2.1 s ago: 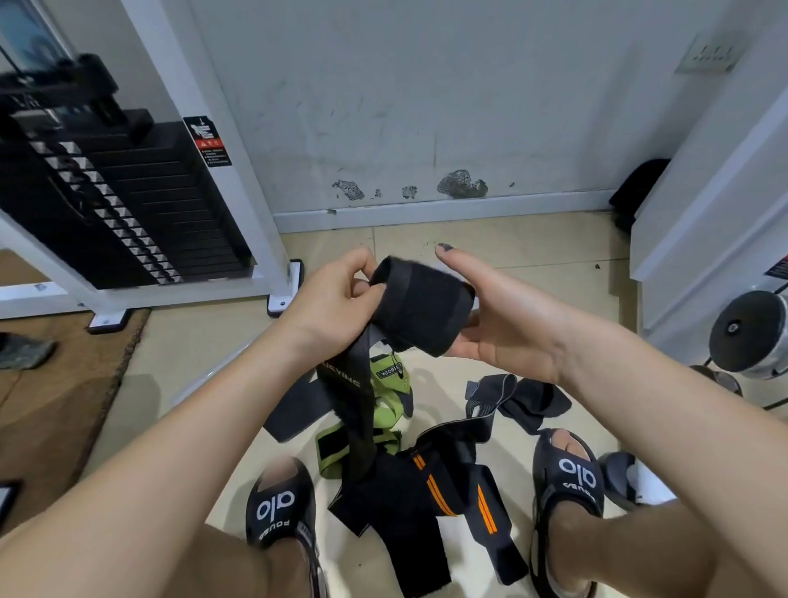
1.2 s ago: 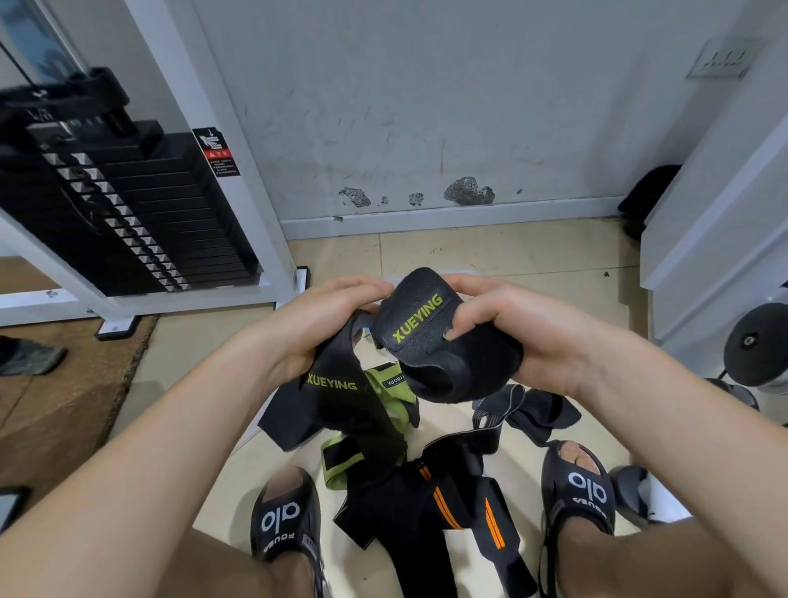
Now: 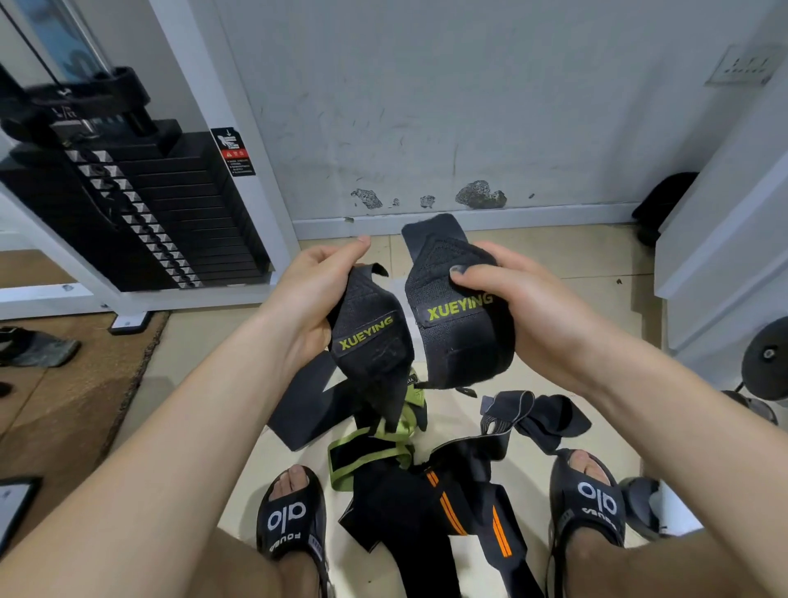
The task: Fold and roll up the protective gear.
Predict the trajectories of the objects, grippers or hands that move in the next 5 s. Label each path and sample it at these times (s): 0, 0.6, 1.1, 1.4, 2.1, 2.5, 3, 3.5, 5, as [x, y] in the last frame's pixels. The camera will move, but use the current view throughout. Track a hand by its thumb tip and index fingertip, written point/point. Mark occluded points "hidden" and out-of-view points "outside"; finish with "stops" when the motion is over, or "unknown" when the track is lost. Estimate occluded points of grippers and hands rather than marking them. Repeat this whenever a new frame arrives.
black XUEYING wrist wrap: [458, 311] [415, 350] [437, 306] [443, 299] [441, 303] [431, 308] [424, 311] [424, 318] [392, 313]
black XUEYING wrist wrap: [371, 335] [358, 333] [391, 313] [390, 312] [369, 289] [371, 288] [370, 287] [377, 298] hidden
left hand: [371, 236]/[366, 257] [362, 223]/[374, 253] [397, 273]/[398, 253] [389, 285]/[402, 263] [360, 263]/[372, 231] [361, 246]/[376, 218] [363, 222]/[390, 218] [386, 238]/[391, 221] [359, 216]/[358, 206]
right hand: [452, 279]/[434, 265] [406, 307]/[392, 304] [439, 258]/[415, 251] [448, 246]/[423, 239] [449, 290]/[422, 251] [435, 269]/[410, 267] [422, 270]/[411, 279] [416, 275]/[408, 295] [415, 322]/[429, 322]

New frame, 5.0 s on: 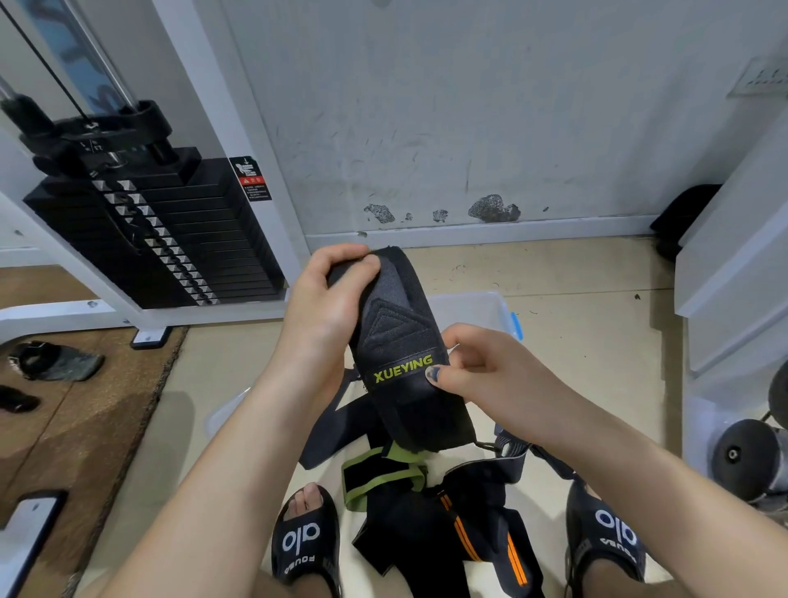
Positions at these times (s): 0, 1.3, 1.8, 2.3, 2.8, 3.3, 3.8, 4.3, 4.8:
black XUEYING wrist wrap: [406, 358] [412, 350] [434, 372] [440, 372] [439, 366] [452, 349] [463, 356] [472, 342] [464, 328]
left hand: [374, 260]/[373, 249] [374, 275]/[376, 258] [415, 296]/[416, 269] [418, 309]/[411, 275] [419, 321]/[415, 282] [401, 324]/[422, 296] [428, 330]/[448, 320] [445, 312]/[450, 317] [439, 291]/[450, 296]
right hand: [429, 366]/[443, 368] [424, 334]/[429, 360] [442, 316]/[443, 341] [442, 317]/[435, 321] [435, 325]/[435, 319] [465, 301]/[472, 276] [472, 309]/[463, 288] [483, 301]/[476, 274] [492, 285]/[486, 260]

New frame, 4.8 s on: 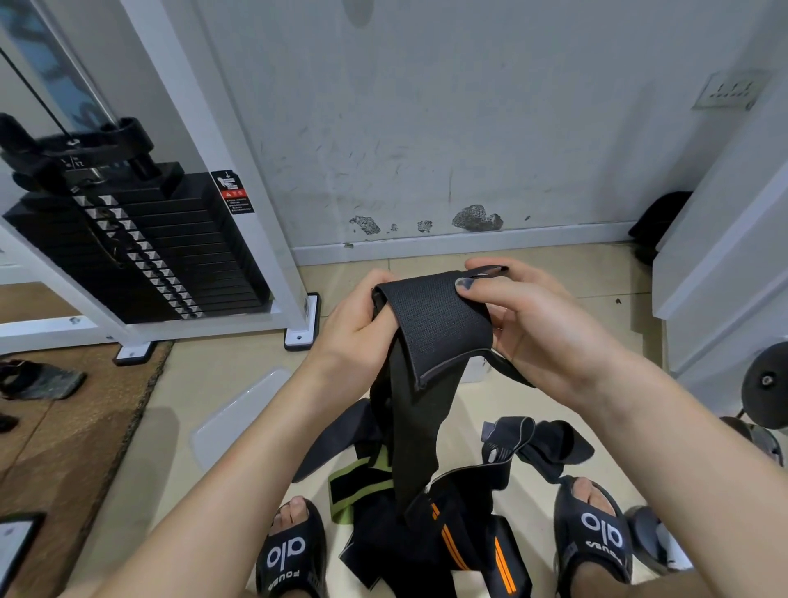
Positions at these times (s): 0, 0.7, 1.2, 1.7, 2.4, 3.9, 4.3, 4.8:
black XUEYING wrist wrap: [433, 330] [426, 332] [404, 313] [433, 285] [447, 285] [417, 311] [422, 329] [427, 329]
black XUEYING wrist wrap: [416, 425] [419, 414] [406, 406] [443, 389] [458, 391] [412, 411] [420, 429] [414, 420]
left hand: [407, 295]/[419, 299] [394, 287]/[409, 285] [385, 270]/[394, 256] [418, 279]/[440, 289] [438, 359]/[452, 316] [403, 278]/[407, 267] [397, 264]/[406, 264] [412, 277]/[411, 262]
right hand: [458, 287]/[454, 264] [444, 289]/[465, 264] [424, 298]/[426, 307] [459, 270]/[449, 270] [465, 268]/[456, 256] [433, 287]/[420, 280] [437, 281]/[431, 295] [441, 287]/[432, 272]

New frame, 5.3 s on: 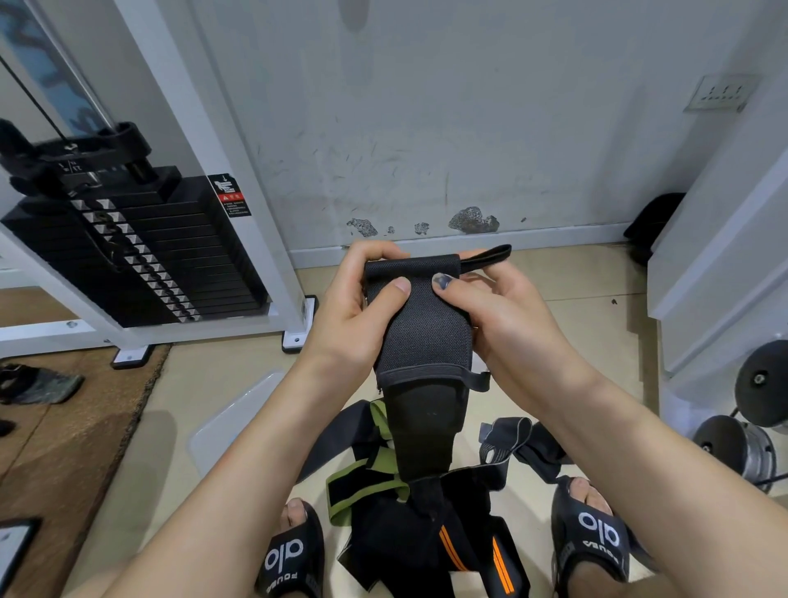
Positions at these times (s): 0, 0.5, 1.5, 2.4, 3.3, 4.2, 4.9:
black XUEYING wrist wrap: [424, 327] [416, 323] [423, 329] [425, 334] [428, 341] [426, 340] [440, 342]
black XUEYING wrist wrap: [424, 425] [406, 416] [400, 421] [402, 424] [406, 428] [408, 424] [442, 416]
left hand: [405, 281]/[410, 260] [399, 279]/[400, 257] [406, 284]/[417, 261] [410, 287]/[422, 268] [424, 282]/[424, 277] [420, 292]/[430, 285] [427, 283]/[430, 292]
right hand: [437, 282]/[430, 265] [457, 265]/[458, 264] [474, 269]/[479, 258] [444, 290]/[429, 279] [452, 296]/[432, 264] [446, 284]/[440, 282] [448, 297]/[450, 280]

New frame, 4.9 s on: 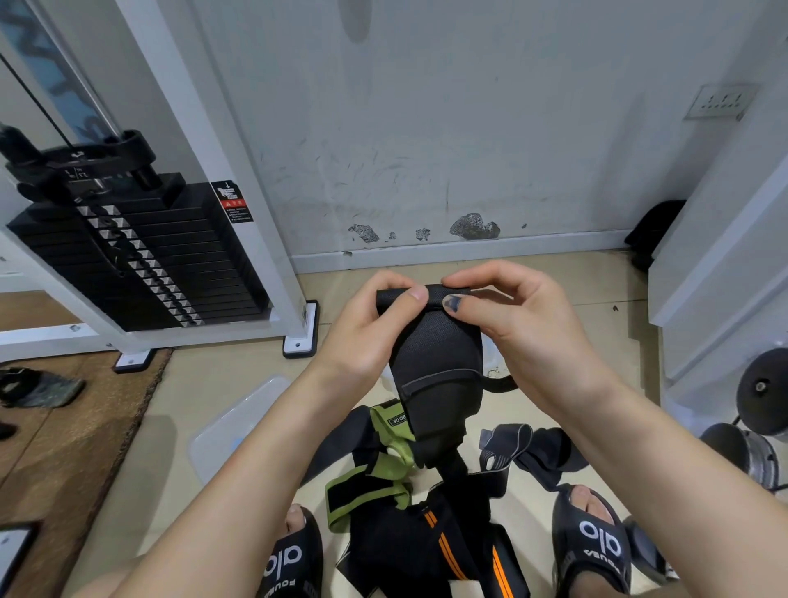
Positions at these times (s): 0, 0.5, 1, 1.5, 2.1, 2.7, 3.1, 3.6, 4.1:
black XUEYING wrist wrap: [437, 348] [424, 347] [431, 347] [424, 346] [427, 337] [437, 327] [426, 330] [435, 332] [419, 331]
black XUEYING wrist wrap: [438, 422] [404, 428] [438, 430] [409, 420] [409, 420] [451, 401] [407, 398] [440, 396] [416, 395]
left hand: [424, 289]/[427, 298] [423, 301]/[423, 300] [427, 309]/[427, 295] [420, 314]/[423, 300] [416, 293]/[416, 292] [412, 278]/[426, 291] [417, 300]/[424, 289] [417, 285]/[423, 295] [404, 280]/[405, 285]
right hand: [445, 303]/[447, 286] [443, 309]/[435, 292] [437, 305]/[440, 291] [436, 313]/[434, 294] [444, 315]/[444, 284] [438, 314]/[438, 282] [438, 297]/[432, 292] [440, 298]/[430, 293] [457, 312]/[483, 294]

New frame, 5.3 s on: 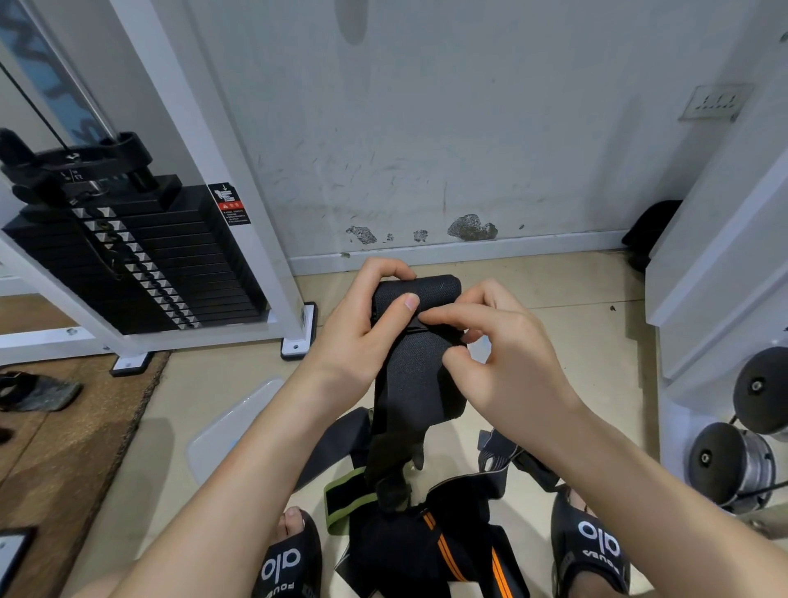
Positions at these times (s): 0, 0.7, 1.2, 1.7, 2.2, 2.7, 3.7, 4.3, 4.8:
black XUEYING wrist wrap: [417, 327] [427, 331] [428, 331] [429, 331] [425, 329] [425, 329] [436, 339] [436, 336] [411, 329]
black XUEYING wrist wrap: [412, 395] [427, 395] [438, 395] [431, 403] [427, 387] [423, 395] [436, 396] [421, 396] [405, 399]
left hand: [413, 293]/[416, 281] [421, 317]/[426, 301] [426, 322]/[418, 288] [423, 325]/[417, 288] [416, 290]/[418, 277] [421, 315]/[418, 284] [434, 317]/[427, 299] [423, 318]/[415, 296] [412, 312]/[404, 283]
right hand: [456, 345]/[422, 317] [441, 293]/[427, 286] [433, 307]/[438, 285] [443, 299]/[436, 291] [436, 311]/[440, 283] [441, 296]/[430, 285] [449, 269]/[431, 275] [470, 249]/[442, 269] [438, 285]/[417, 305]

